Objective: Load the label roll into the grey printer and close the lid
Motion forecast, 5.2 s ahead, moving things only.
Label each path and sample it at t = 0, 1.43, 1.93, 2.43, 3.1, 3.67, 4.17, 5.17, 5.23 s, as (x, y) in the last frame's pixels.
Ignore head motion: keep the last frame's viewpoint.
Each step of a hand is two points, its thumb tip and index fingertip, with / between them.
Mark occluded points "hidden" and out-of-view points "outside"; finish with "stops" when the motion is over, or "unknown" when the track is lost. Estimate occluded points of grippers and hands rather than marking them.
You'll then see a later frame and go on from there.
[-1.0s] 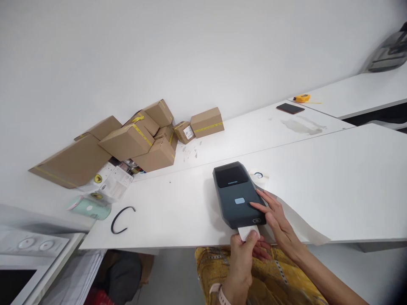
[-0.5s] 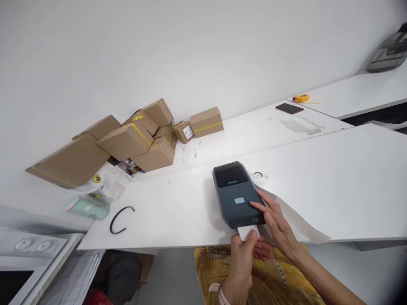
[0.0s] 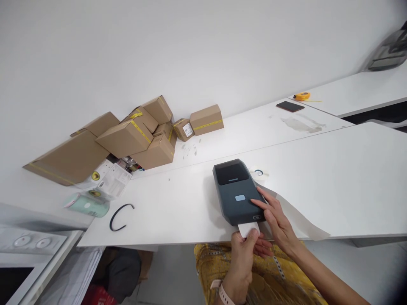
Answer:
small white paper roll: hidden hidden (233, 185) (233, 185) (233, 188) (266, 167) (287, 174) hidden hidden
large white label roll: (258, 176) (258, 176) (258, 176) (258, 176) (258, 176) (258, 176) (258, 176) (267, 169) (255, 173)
left hand: (258, 228)/(267, 239) (245, 221)/(220, 201) (245, 222)/(220, 201) (245, 225)/(220, 203) (224, 180)/(211, 168) (220, 182)/(211, 170) stops
right hand: (265, 212)/(251, 201) (246, 209)/(245, 183) (218, 128)/(219, 132) (218, 120)/(217, 124) (235, 185)/(233, 184) (267, 175)/(259, 167) (284, 177)/(284, 172) (268, 177)/(256, 162) (259, 181)/(246, 164)

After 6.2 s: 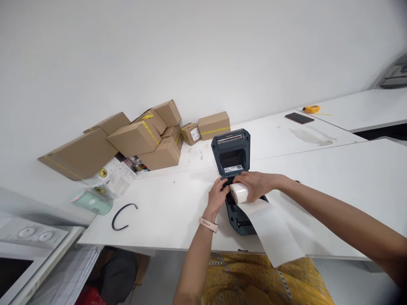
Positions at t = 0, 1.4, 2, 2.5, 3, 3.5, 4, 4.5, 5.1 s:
grey label printer: (239, 193) (246, 192) (250, 202) (248, 202) (247, 200) stops
left hand: (229, 186)/(228, 178) (246, 235)/(251, 241) (266, 244)/(266, 251) (253, 239)/(251, 246) (238, 212)/(225, 201) (253, 243)/(261, 259) (261, 242)/(260, 259) (243, 241)/(244, 258) (250, 228)/(224, 207)
right hand: (250, 201)/(234, 185) (246, 121)/(238, 123) (268, 204)/(256, 192) (264, 212)/(262, 200) (265, 209)/(267, 194) (274, 216)/(262, 204) (271, 217)/(262, 204) (265, 218)/(256, 210) (255, 219)/(249, 208)

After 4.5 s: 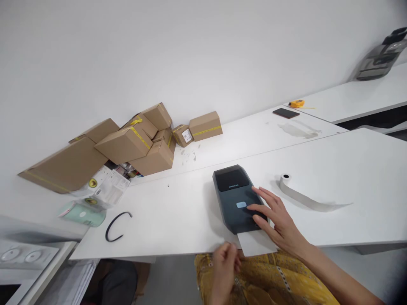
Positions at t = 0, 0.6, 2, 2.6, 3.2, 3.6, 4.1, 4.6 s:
grey label printer: (239, 199) (237, 199) (237, 193) stops
large white label roll: (233, 191) (233, 191) (233, 191) (233, 191) (233, 192) (233, 191) (233, 191) (281, 180)
left hand: (236, 241)/(239, 258) (242, 228)/(217, 208) (245, 229)/(222, 209) (244, 231)/(221, 209) (228, 217)/(217, 204) (221, 184)/(209, 178) (218, 185)/(211, 178) (219, 185)/(213, 177)
right hand: (256, 216)/(247, 209) (247, 218)/(240, 207) (249, 189)/(245, 170) (219, 117)/(220, 134) (237, 198)/(224, 183) (238, 199)/(223, 183) (241, 200)/(225, 187) (285, 193)/(264, 167)

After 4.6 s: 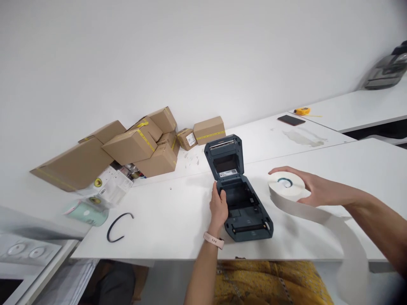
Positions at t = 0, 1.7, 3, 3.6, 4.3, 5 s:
small white paper roll: hidden (241, 203) (236, 193) (237, 200) stops
large white label roll: (285, 188) hidden (268, 189) stops
left hand: (222, 190)/(216, 182) (222, 190)/(214, 182) (227, 190)/(217, 182) (234, 238)/(243, 222) (245, 246)/(254, 247) (247, 249)/(256, 251)
right hand: (290, 201)/(268, 174) (242, 207)/(239, 202) (237, 198)/(232, 196) (257, 232)/(243, 228) (261, 251)/(247, 237) (229, 135)/(222, 137)

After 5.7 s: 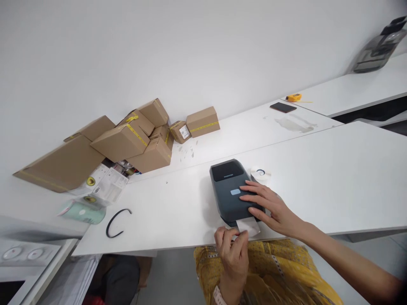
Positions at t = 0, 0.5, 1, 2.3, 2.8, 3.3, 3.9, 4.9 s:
left hand: (239, 234)/(249, 234) (230, 226)/(222, 212) (228, 205)/(217, 194) (255, 226)/(265, 240) (222, 225)/(222, 224) (246, 223)/(214, 202) (243, 222)/(215, 201) (220, 168)/(205, 152)
right hand: (253, 208)/(241, 199) (249, 202)/(254, 183) unknown

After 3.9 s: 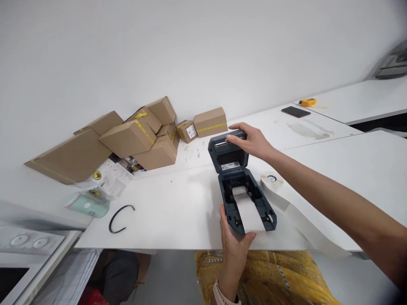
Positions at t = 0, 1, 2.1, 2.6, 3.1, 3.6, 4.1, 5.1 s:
small white paper roll: (239, 191) (238, 193) (241, 194) hidden hidden hidden hidden (293, 183)
large white label roll: (271, 184) (271, 184) (271, 184) (271, 184) (271, 184) (274, 183) (261, 186) (238, 191)
left hand: (252, 230)/(222, 205) (231, 172)/(216, 154) (225, 185)/(214, 168) (226, 186)/(218, 173) stops
right hand: (227, 137)/(229, 130) (239, 191)/(237, 188) (238, 196)/(237, 191) unknown

